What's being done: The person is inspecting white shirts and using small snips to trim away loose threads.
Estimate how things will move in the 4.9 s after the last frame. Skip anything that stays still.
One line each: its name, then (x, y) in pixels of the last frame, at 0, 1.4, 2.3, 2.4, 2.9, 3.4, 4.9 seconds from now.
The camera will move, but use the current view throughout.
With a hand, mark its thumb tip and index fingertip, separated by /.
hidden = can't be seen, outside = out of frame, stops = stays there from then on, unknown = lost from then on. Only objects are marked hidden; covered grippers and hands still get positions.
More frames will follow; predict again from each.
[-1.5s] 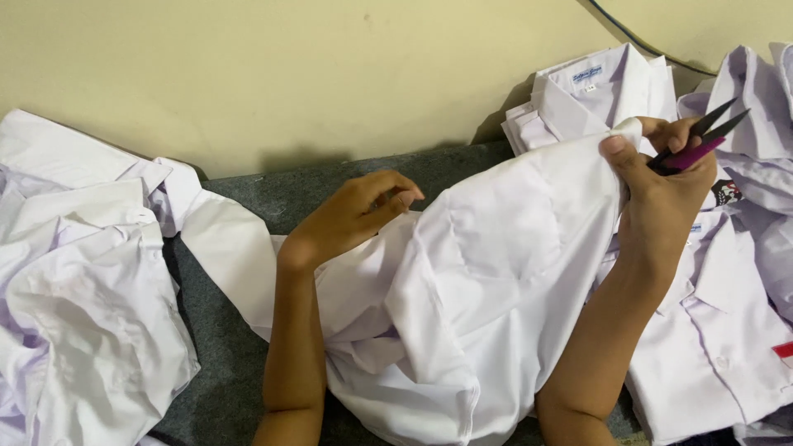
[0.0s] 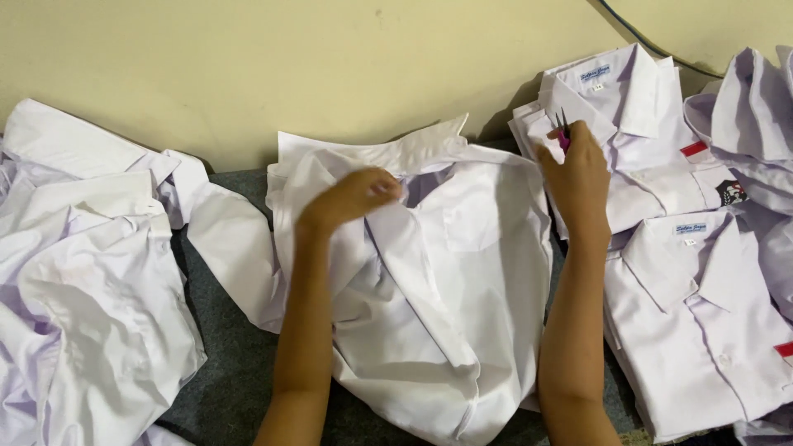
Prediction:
white shirt with badge: (428, 279) (403, 297) (404, 289) (402, 279) (404, 282) (462, 290) (416, 347)
black and pink thread snips: (564, 134) (502, 229) (517, 335) (526, 333) (569, 357) outside (580, 432)
left hand: (395, 196)/(397, 190) (440, 218)/(439, 210) (421, 175)/(421, 178) (413, 168)/(414, 171) (390, 174)/(388, 181) (472, 224)/(473, 224) (453, 270)/(443, 275)
right hand: (537, 154)/(555, 146) (460, 234)/(492, 232) (477, 336)/(510, 348) (482, 341)/(515, 350) (525, 356)/(557, 364) (740, 413)/(776, 433) (530, 421)/(554, 416)

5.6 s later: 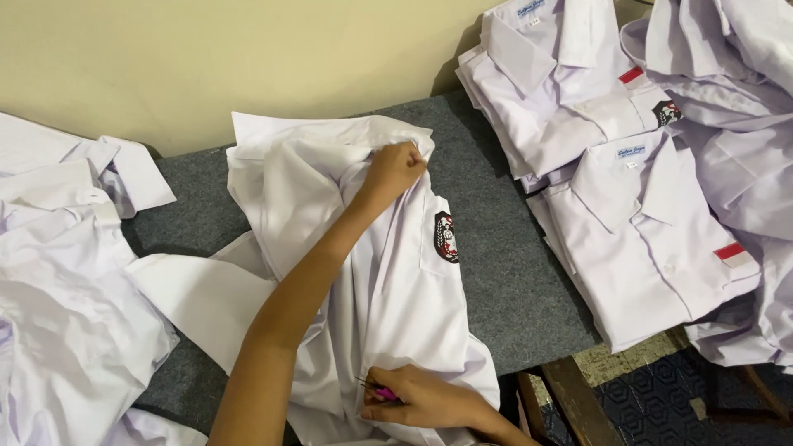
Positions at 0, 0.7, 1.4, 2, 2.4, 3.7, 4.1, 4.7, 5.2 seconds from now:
white shirt with badge: (378, 279) (344, 288) (332, 282) (339, 289) (335, 279) (335, 253) (344, 266) (326, 266) (315, 268)
black and pink thread snips: (380, 391) (342, 408) (339, 411) (380, 232) (321, 191) (319, 159) (377, 160) (326, 203) (352, 186)
left hand: (423, 162)/(420, 166) (238, 146)/(265, 128) (235, 146)/(248, 124) (283, 144)/(280, 119) (280, 138)/(282, 120) (248, 129)/(279, 112) (254, 133)/(289, 117) (262, 110)/(228, 112) (253, 130)/(279, 165)
right hand: (364, 416)/(382, 402) (321, 434)/(339, 424) (316, 430)/(336, 423) (333, 245)/(357, 243) (277, 196)/(305, 207) (319, 171)/(315, 154) (369, 163)/(350, 156) (317, 228)/(329, 225) (333, 225)/(324, 219)

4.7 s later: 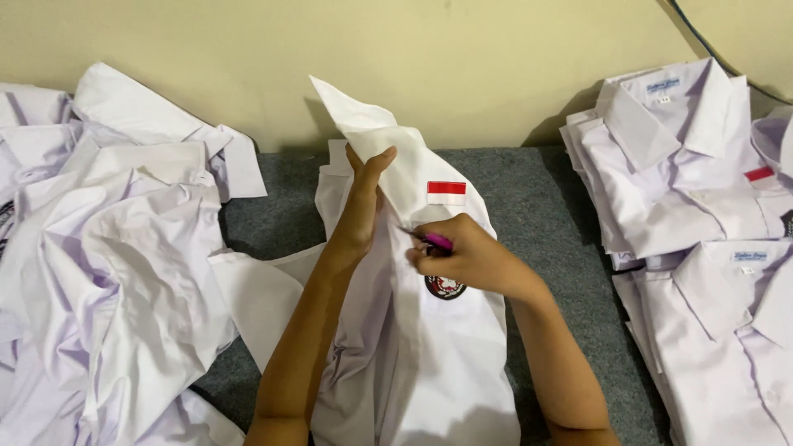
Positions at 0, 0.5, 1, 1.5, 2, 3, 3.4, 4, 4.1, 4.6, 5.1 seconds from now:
black and pink thread snips: (430, 240) (463, 231) (484, 231) (493, 233) (486, 256) (474, 261) (476, 260) (493, 262) stops
left hand: (399, 143)/(352, 132) (386, 159)/(392, 193) (436, 248)/(437, 234) (433, 244)/(433, 250) (435, 242)/(428, 248) (436, 236)/(431, 246) stops
right hand: (414, 262)/(428, 263) (434, 265)/(427, 257) (440, 259)/(451, 262) (487, 246)/(474, 215) (478, 269)/(468, 240) (471, 271)/(460, 250) (470, 267)/(456, 251) (485, 280)/(468, 247) (480, 283)/(467, 245) (477, 282)/(473, 252) (478, 281)/(475, 253)

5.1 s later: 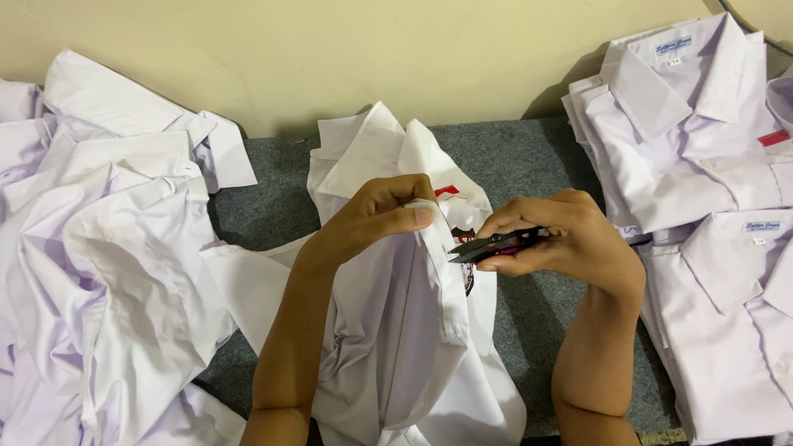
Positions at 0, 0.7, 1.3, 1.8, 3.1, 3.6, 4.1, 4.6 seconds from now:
white shirt with badge: (409, 291) (410, 290) (411, 290) (411, 294) (420, 293) (423, 283) stops
black and pink thread snips: (496, 245) (494, 244) (525, 232) (675, 148) (542, 213) (530, 236) (522, 240) (521, 240)
left hand: (430, 218)/(425, 227) (434, 211)/(430, 221) (431, 208)/(416, 221) (423, 212)/(421, 223) (457, 225)/(433, 244) (455, 227)/(440, 247) (467, 235)/(473, 235) (469, 237)/(470, 242)
right hand: (477, 267)/(473, 237) (475, 263)/(472, 238) (509, 259)/(511, 232) (649, 143)/(672, 133) (513, 229)/(518, 196) (506, 266)/(496, 219) (503, 262)/(502, 220) (502, 254)/(505, 223)

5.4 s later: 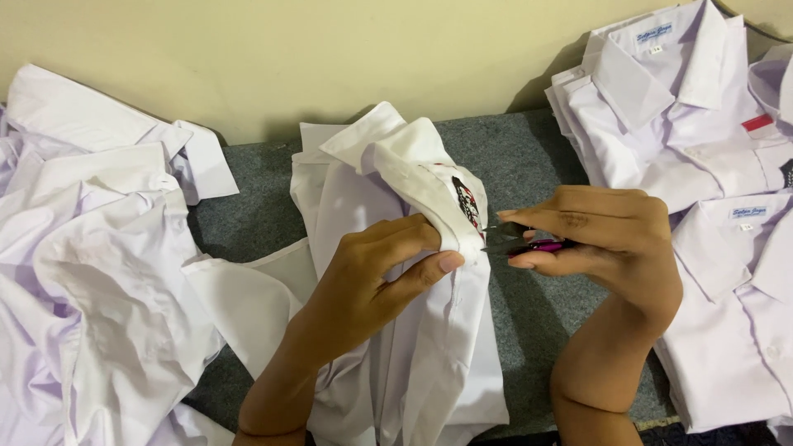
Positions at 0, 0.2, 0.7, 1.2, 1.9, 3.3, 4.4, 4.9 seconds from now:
white shirt with badge: (415, 304) (416, 303) (416, 304) (415, 304) (417, 304) (422, 310) (423, 318) (422, 317)
black and pink thread snips: (527, 239) (523, 242) (523, 242) (520, 243) (515, 242) (507, 243) (510, 248) (506, 249)
right hand: (506, 261)/(506, 217) (503, 263)/(500, 221) (503, 262)/(499, 220) (502, 266)/(495, 220) (501, 264)/(492, 222) (494, 263)/(487, 223) (497, 271)/(491, 227) (496, 274)/(486, 230)

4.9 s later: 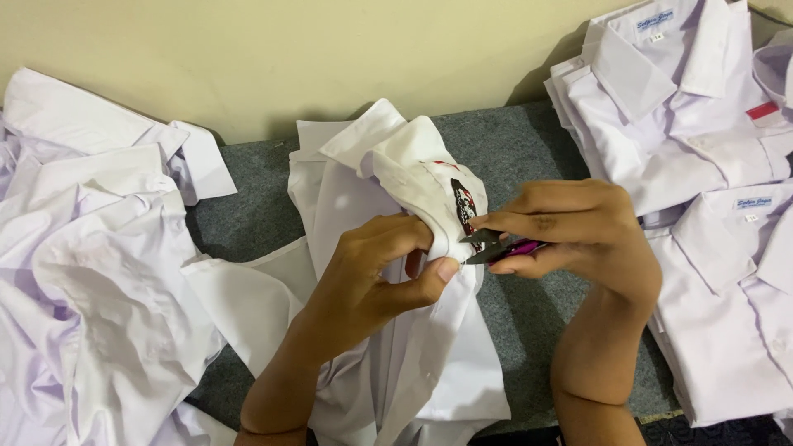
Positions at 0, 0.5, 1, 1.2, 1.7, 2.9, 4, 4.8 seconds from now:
white shirt with badge: (415, 316) (414, 317) (414, 316) (415, 316) (416, 316) (411, 304) (404, 294) (408, 294)
black and pink thread snips: (501, 245) (501, 249) (492, 246) (491, 246) (492, 251) (508, 272) (504, 236) (491, 234)
left hand: (454, 269)/(420, 275) (452, 272)/(421, 278) (446, 270)/(411, 279) (445, 268)/(409, 280) (446, 267)/(411, 278) (434, 244)/(413, 271) (426, 226)/(399, 262) (435, 232)/(414, 280)
right hand: (490, 270)/(479, 226) (489, 271)/(480, 228) (486, 268)/(474, 221) (485, 269)/(473, 223) (486, 267)/(478, 233) (447, 265)/(441, 233) (488, 269)/(479, 215) (476, 257)/(480, 221)

